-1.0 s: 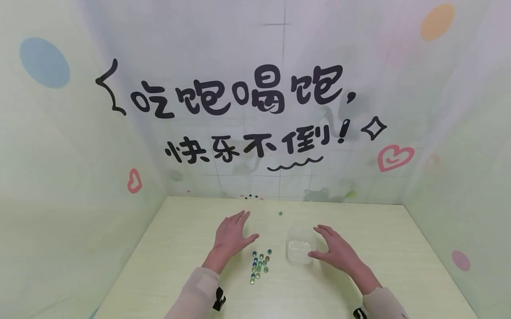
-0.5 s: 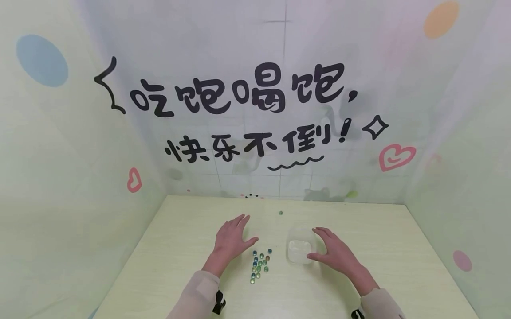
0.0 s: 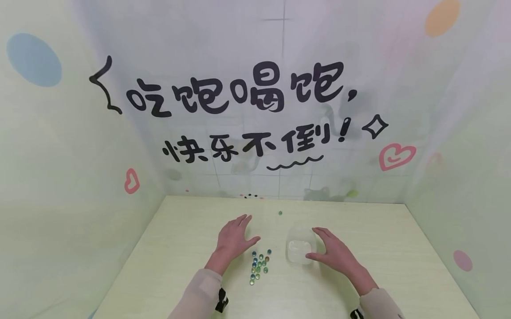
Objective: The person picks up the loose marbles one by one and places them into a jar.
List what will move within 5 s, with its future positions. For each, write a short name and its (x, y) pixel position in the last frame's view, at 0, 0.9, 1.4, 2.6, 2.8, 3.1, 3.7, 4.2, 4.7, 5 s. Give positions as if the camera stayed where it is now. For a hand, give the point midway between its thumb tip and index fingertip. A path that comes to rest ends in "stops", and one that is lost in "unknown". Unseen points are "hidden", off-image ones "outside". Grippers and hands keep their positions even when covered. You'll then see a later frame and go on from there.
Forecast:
left hand: (248, 226) (256, 218) (260, 217) (269, 214) (271, 213) (273, 213) (274, 213) (274, 214) (273, 219) (269, 219)

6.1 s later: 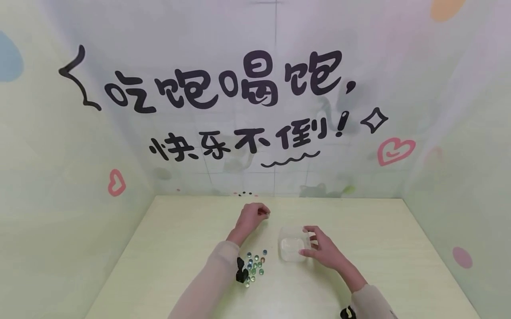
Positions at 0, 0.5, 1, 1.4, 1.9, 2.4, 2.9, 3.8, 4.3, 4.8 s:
green glass marble: (267, 217) (272, 221) (277, 227) (280, 234) (282, 238) (283, 238) (286, 247) stops
left hand: (262, 214) (266, 218) (270, 226) (273, 232) (275, 236) (275, 236) (275, 235) (264, 235) (257, 238) (253, 241)

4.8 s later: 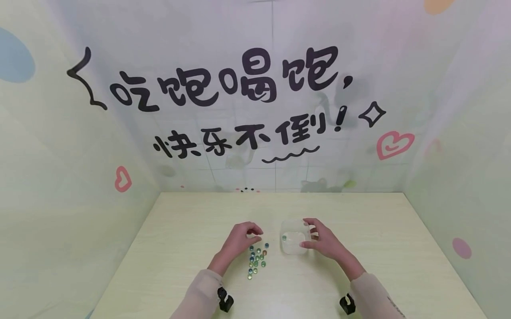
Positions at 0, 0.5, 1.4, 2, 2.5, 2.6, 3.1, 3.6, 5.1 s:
left hand: (255, 235) (251, 237) (248, 244) (246, 246) (247, 247) (246, 246) (246, 246) (246, 244) (250, 242)

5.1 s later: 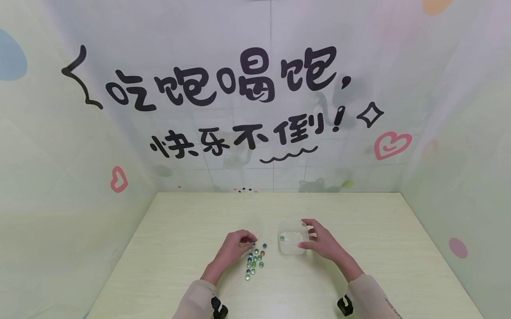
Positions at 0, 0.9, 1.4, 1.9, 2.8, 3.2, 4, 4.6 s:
dark blue glass marble: (254, 244) (258, 242) (263, 240) (269, 239) (276, 238) (280, 238) (283, 237) (285, 236)
left hand: (248, 243) (253, 240) (257, 239) (263, 238) (270, 237) (273, 237) (277, 236) (279, 235)

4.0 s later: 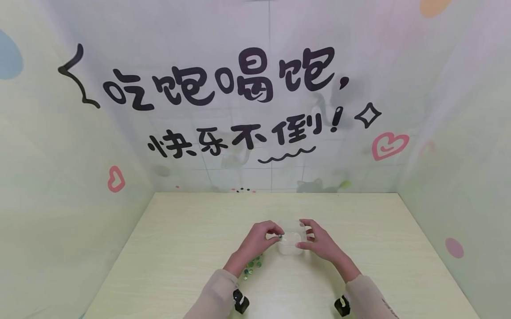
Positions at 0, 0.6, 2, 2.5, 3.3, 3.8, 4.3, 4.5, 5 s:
left hand: (275, 236) (277, 235) (269, 233) (266, 234) (263, 237) (263, 238) (263, 242) stops

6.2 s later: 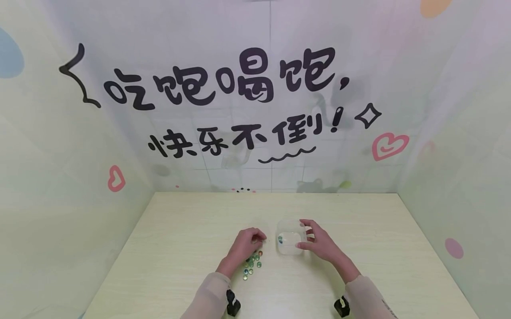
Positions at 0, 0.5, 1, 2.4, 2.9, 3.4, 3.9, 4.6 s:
blue-green glass marble: hidden hidden hidden (266, 235) (268, 234) (270, 231) (275, 232) (278, 233)
left hand: (257, 241) (258, 239) (259, 238) (260, 233) (262, 232) (264, 231) (268, 231) (272, 232)

